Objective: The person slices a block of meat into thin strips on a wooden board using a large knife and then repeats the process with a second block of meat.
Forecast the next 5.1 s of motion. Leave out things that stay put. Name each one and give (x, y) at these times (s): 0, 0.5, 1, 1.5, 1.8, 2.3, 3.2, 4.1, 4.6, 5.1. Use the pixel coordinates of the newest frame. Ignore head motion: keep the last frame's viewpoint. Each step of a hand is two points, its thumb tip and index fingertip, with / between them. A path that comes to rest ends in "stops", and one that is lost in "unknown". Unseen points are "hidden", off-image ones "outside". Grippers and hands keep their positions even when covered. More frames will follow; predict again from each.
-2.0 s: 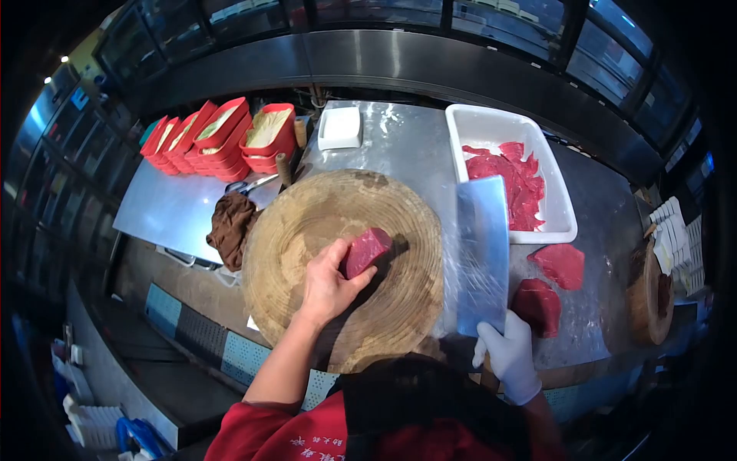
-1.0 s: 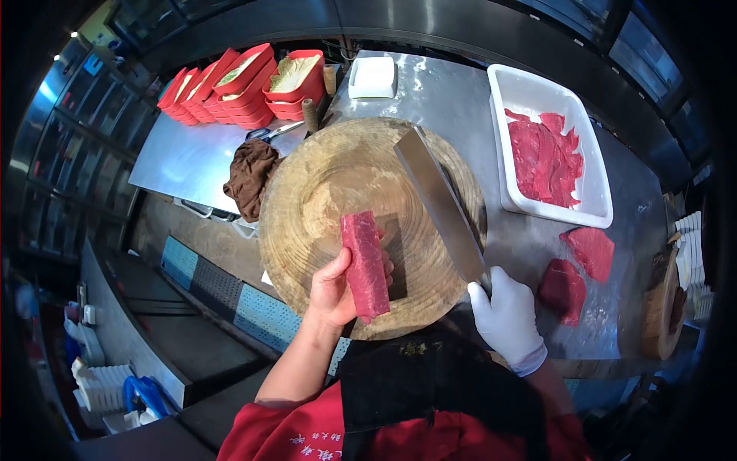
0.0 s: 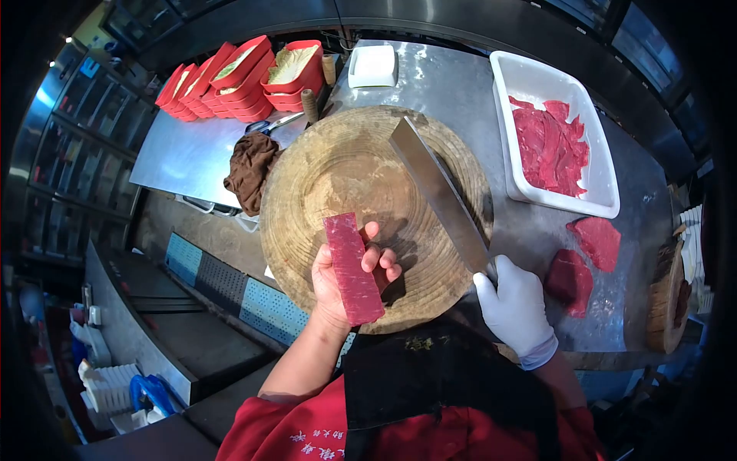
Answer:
large steel cleaver: (440, 196) (442, 195) (444, 195) (446, 194) (447, 193) (445, 194) (406, 262) (382, 283) (358, 229) (404, 265)
long block of red meat: (354, 269) (364, 270) (375, 266) (377, 266) (380, 259) stops
left hand: (330, 246)/(373, 223) (343, 234)/(384, 236) (355, 231)/(388, 235) (367, 232)/(389, 232) (362, 232)/(379, 229) (371, 237)/(362, 228) (374, 252)/(362, 235) (370, 262)/(351, 246) (376, 250)/(359, 231) (370, 247)/(359, 239)

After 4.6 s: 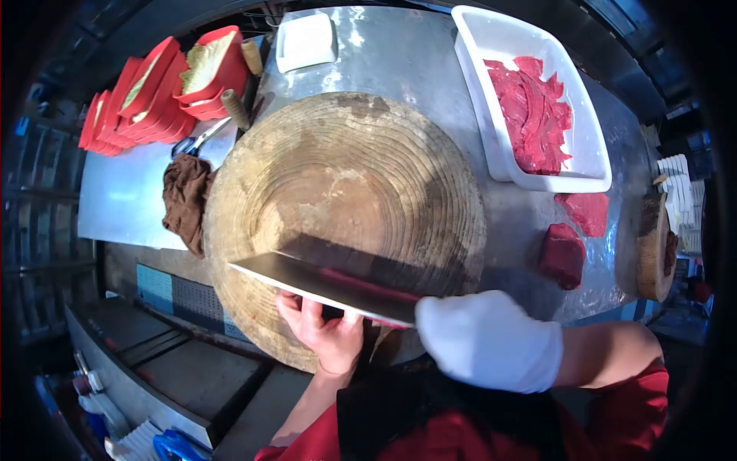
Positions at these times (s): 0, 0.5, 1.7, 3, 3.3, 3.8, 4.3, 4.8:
large steel cleaver: (328, 288) (392, 307) (383, 303) (409, 319) (390, 311) (395, 323) (387, 321) (277, 318)
long block of red meat: (368, 297) (368, 306) (378, 314) (384, 326) (379, 322) (378, 327) (381, 325) (335, 323)
thin slice of red meat: hidden hidden hidden (419, 292) (456, 267) stops
left hand: (355, 291)/(329, 278) (347, 292)/(332, 291) (354, 302)/(343, 298) (349, 307)/(333, 308) (351, 314)/(339, 315) (352, 313)/(339, 318) (356, 317)/(340, 315) (326, 312)/(299, 307)
right hand: (432, 334)/(444, 327) (493, 349)/(506, 340) (484, 360)/(502, 353) (497, 349)/(506, 344) (502, 351)/(517, 345) (493, 357)/(507, 347) (488, 358)/(502, 345) (395, 352)/(398, 345)

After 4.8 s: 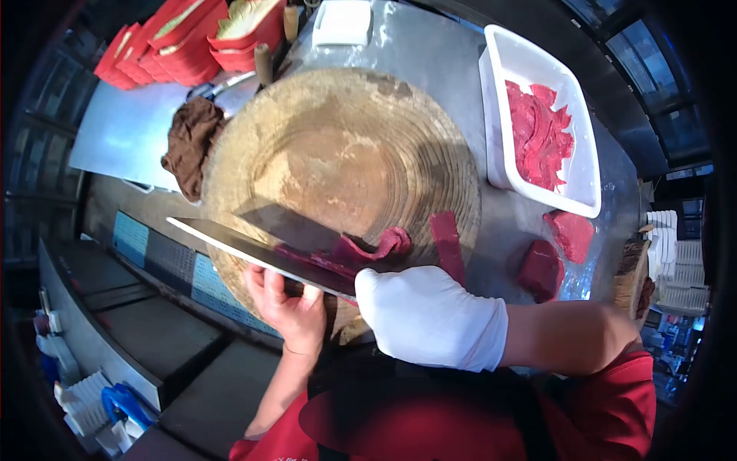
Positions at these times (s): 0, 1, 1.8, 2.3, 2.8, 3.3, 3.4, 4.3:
large steel cleaver: (271, 256) (362, 285) (304, 270) (327, 261) (334, 273) (407, 216) (429, 204) (443, 331)
long block of red meat: (322, 280) (353, 283) (351, 287) (359, 293) stops
bunch of red meat slices: (371, 248) (371, 248) (371, 248) (371, 248) (371, 248) (371, 248) (371, 248) (400, 258)
left hand: (315, 268)/(291, 256) (334, 282)/(320, 278) (334, 280)/(323, 280) (341, 283)/(329, 279) (334, 282)/(325, 281) (312, 285)/(307, 276) (302, 276)/(296, 265) (380, 260)/(396, 246)
right hand: (383, 313)/(389, 305) (462, 342)/(480, 337) (408, 326)/(428, 316) (424, 329)/(439, 320) (431, 328)/(436, 316) (480, 308)/(494, 303) (485, 304)/(498, 303) (509, 377)/(517, 376)

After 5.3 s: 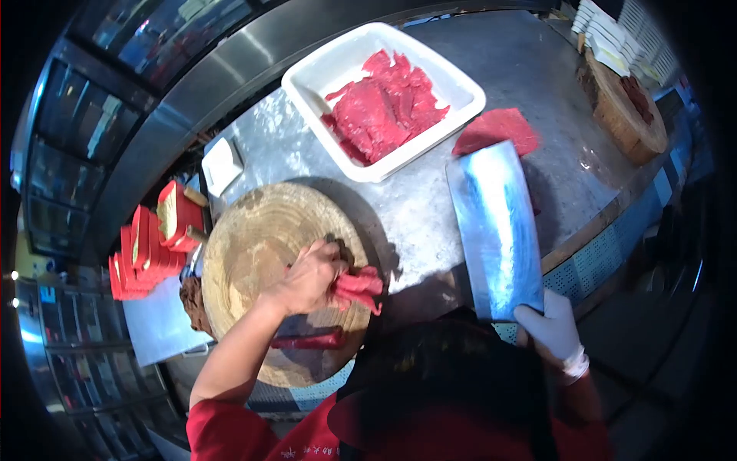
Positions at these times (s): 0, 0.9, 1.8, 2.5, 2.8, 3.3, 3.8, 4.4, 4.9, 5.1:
large steel cleaver: (495, 233) (347, 290) (339, 333) (299, 339) (307, 329) (295, 341) (243, 351) (218, 355) (255, 363) (293, 342)
long block of red meat: (307, 340) (307, 340) (302, 343) (291, 346) (288, 343) (291, 343) (276, 346) (242, 354) (258, 353) (269, 356)
left hand: (340, 302)/(345, 270) (259, 338)/(247, 340) (315, 345)/(301, 345) (307, 345)/(294, 344) (308, 346)/(293, 343) (309, 346)/(296, 343) (299, 346)/(285, 344) (277, 351)/(265, 353) (292, 353)/(279, 355) (291, 354)/(280, 354)
right hand: (519, 310)/(518, 314) (427, 320)/(438, 308) (415, 338)/(425, 328) (352, 346)/(360, 333) (356, 340)/(360, 330) (330, 346)/(332, 333) (285, 358)/(281, 349) (270, 356)/(268, 349) (314, 367)/(309, 359) (360, 342)/(366, 333)

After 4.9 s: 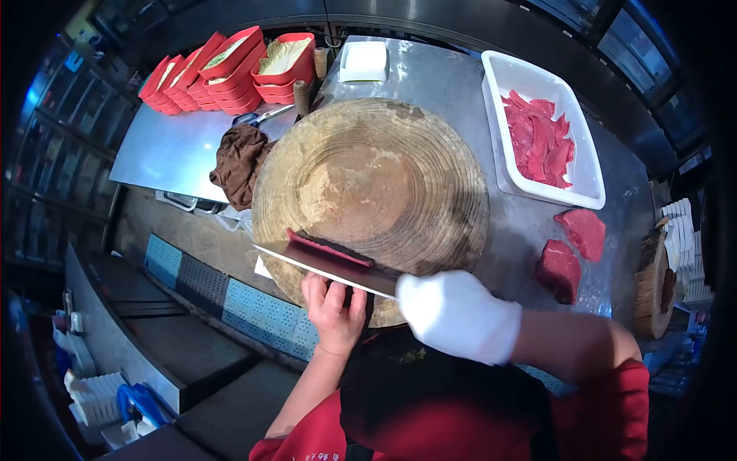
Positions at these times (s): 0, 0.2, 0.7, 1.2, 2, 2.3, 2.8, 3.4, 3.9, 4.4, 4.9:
large steel cleaver: (330, 269) (387, 272) (466, 201) (427, 209) (544, 212) (505, 219) (479, 206) (470, 225) (474, 235) (464, 216) (467, 210)
long block of red meat: (334, 258) (356, 272) (355, 270) (342, 266) (401, 268) stops
flat strip of red meat: (329, 247) (316, 243) (356, 199) (356, 199) (466, 202) (444, 253) (433, 255) (433, 255) (433, 255) (434, 254) (488, 223)
left hand: (358, 280)/(349, 275) (361, 281)/(355, 275) (362, 281)/(358, 275) (353, 273)/(347, 266) (456, 214)/(454, 205) (437, 253)/(429, 244) (431, 257)/(426, 251) (432, 257)/(427, 252) (431, 256)/(425, 254) (432, 259)/(427, 258) (440, 262)/(452, 250)
right hand: (412, 312)/(414, 302) (469, 311)/(479, 306) (508, 283)/(522, 285) (486, 292)/(494, 286) (555, 298)/(559, 296) (524, 283)/(522, 285) (493, 252)/(481, 247) (491, 276)/(480, 273) (499, 281)/(495, 288) (483, 259)/(481, 269) (482, 263)/(469, 257)

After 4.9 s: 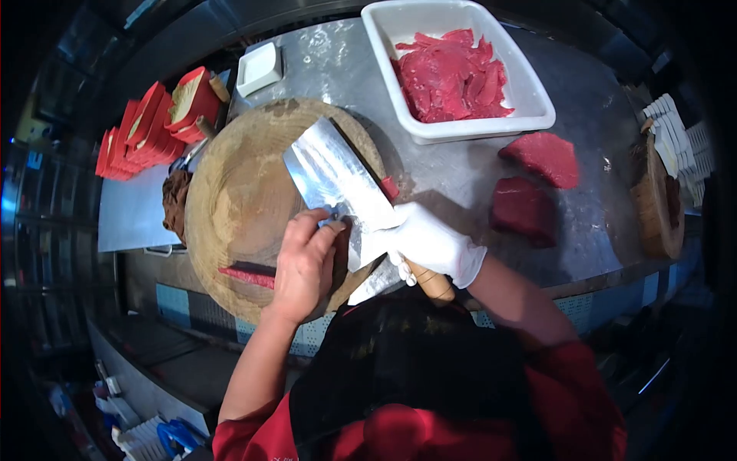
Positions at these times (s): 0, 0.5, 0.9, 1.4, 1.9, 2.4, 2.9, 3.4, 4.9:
large steel cleaver: (341, 188) (373, 195) (463, 210) (507, 198) (290, 279) (302, 284) (278, 273) (251, 268) (263, 260)
flat strip of red meat: (388, 190) (344, 243) (368, 216) hidden hidden hidden hidden hidden hidden
left hand: (331, 251)/(338, 236) (317, 273)/(330, 264) (319, 248)/(328, 244) (281, 89)/(266, 59) (280, 292)/(267, 284) (277, 289)/(262, 282) (272, 289)/(260, 284) (272, 288)/(256, 283) (268, 279)/(250, 276)
right hand: (374, 240)/(363, 237) (401, 247)/(392, 250) (482, 283)/(481, 286) (518, 276)/(510, 270) (374, 317)/(392, 311) (381, 312)/(396, 307) (337, 304)/(351, 296) (305, 297)/(318, 286) (313, 301)/(320, 290)

